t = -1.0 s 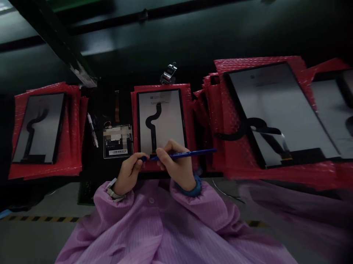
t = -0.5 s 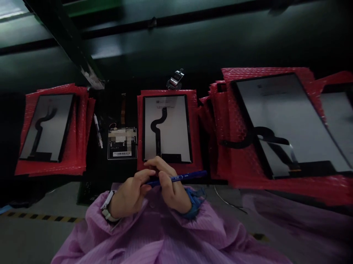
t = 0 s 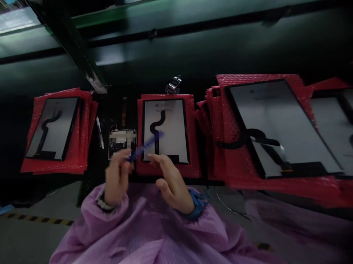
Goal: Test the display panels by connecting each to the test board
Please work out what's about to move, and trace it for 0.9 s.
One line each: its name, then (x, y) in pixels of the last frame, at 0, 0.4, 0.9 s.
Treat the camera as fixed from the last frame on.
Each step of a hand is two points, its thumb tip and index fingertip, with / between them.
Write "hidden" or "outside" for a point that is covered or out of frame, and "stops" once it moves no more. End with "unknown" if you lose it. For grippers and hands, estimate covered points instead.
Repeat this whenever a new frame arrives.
blue pen: (145, 147) (109, 115) (106, 120)
left hand: (125, 161)/(129, 151) (122, 129)/(120, 124) (143, 162)/(143, 153)
right hand: (155, 179)/(146, 158) (182, 165)/(190, 153) (192, 163)/(190, 154)

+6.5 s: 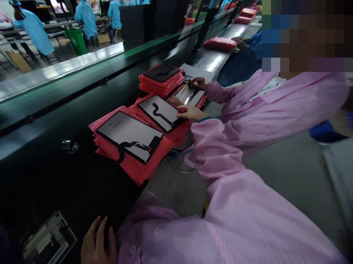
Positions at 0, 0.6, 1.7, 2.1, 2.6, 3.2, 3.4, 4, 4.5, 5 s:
display panel with black ribbon cable: (159, 112) (163, 121) stops
display panel with black ribbon cable: (130, 136) (130, 136) (128, 138) (130, 146) (131, 162) (105, 195) (107, 193) (104, 192) (103, 193) (103, 189)
red bubble-wrap sleeve: (131, 143) (131, 143) (129, 145) (130, 151) (126, 164) (100, 194) stops
left hand: (109, 228)/(106, 218) (119, 215)/(119, 206) (125, 171)/(128, 172) (122, 176)/(125, 174) (126, 197)/(124, 186) (103, 232)/(104, 222) (106, 234)/(106, 221) (111, 246)/(113, 232) (110, 243)/(109, 229) (121, 232)/(113, 216)
right hand: (178, 105)/(180, 105) (157, 166)/(149, 155) (143, 170)/(134, 167) (142, 179)/(143, 162) (152, 191)/(138, 186) (130, 224)/(113, 205) (126, 221)/(115, 194) (104, 220)/(106, 216) (100, 217)/(101, 204) (98, 202)/(103, 194)

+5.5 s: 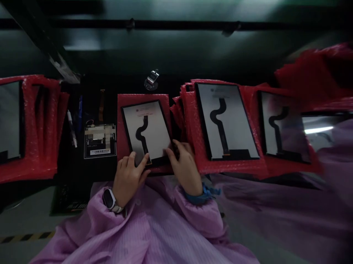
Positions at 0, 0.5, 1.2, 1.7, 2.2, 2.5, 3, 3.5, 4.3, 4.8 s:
display panel with black ribbon cable: (147, 133) (151, 136) (146, 132) (143, 130) stops
orange test board flex cable: (101, 106) (101, 106) (101, 106) (101, 106) (101, 106) (101, 102) (104, 106) (110, 101) (122, 126) (123, 128)
left hand: (148, 169)/(148, 155) (140, 172)/(140, 159) (133, 169)/(126, 152) (131, 165)/(132, 153) (130, 164)/(131, 156) (107, 114)/(100, 116) (94, 104)/(91, 88) (109, 102)/(116, 111) (122, 126)/(121, 133) (124, 128)/(122, 134)
right hand: (168, 147)/(169, 140) (172, 153)/(174, 144) (167, 144)/(168, 139) (164, 144)/(165, 134) (141, 122)/(145, 112) (133, 113)/(138, 114) (128, 122)/(128, 113) (133, 115)/(130, 127) (130, 127)/(134, 133) (129, 129)/(132, 133)

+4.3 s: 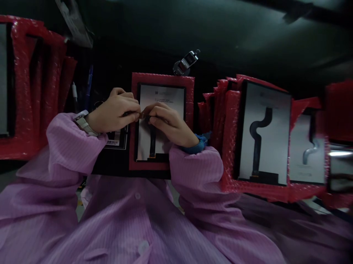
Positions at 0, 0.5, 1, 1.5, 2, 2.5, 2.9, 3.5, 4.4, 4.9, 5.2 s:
blue pen: (89, 87) (89, 87) (89, 87) (89, 87) (89, 87) (89, 87) (89, 87) (89, 87) (63, 73) (188, 185) (190, 173)
orange test board flex cable: (136, 114) (137, 116) (138, 115) (139, 115) (123, 109) stops
left hand: (139, 115)/(134, 122) (141, 118)/(135, 124) (144, 118)/(135, 123) (145, 117)/(142, 119) (131, 97)/(133, 97) (115, 143)/(121, 131) (114, 142)/(121, 130) (137, 160)/(142, 152) (72, 97)/(72, 99) (173, 201)/(162, 197) (158, 235)/(153, 228)
right hand: (149, 119)/(152, 126) (147, 120)/(149, 126) (147, 120)/(150, 126) (147, 119)/(150, 125) (150, 112)/(146, 118) (164, 107)/(161, 105) (181, 145)/(180, 136) (175, 149)/(178, 139) (179, 159)/(181, 152) (171, 169)/(170, 187) unknown

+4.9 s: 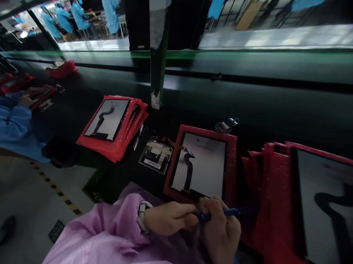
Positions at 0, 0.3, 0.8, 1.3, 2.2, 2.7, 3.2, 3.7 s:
blue pen: (223, 213) (228, 206) (234, 196) (227, 195) (220, 216) (184, 166) (149, 132) (154, 131)
left hand: (204, 219)/(194, 225) (186, 230)/(180, 243) (180, 190)/(183, 189) (182, 190)/(184, 188) (185, 213)/(185, 216) (168, 172)/(168, 170) (160, 151)/(157, 145) (177, 184)/(183, 179)

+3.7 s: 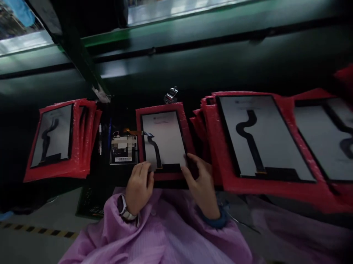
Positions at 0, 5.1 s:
right hand: (184, 164)/(186, 154) (155, 123)/(160, 128)

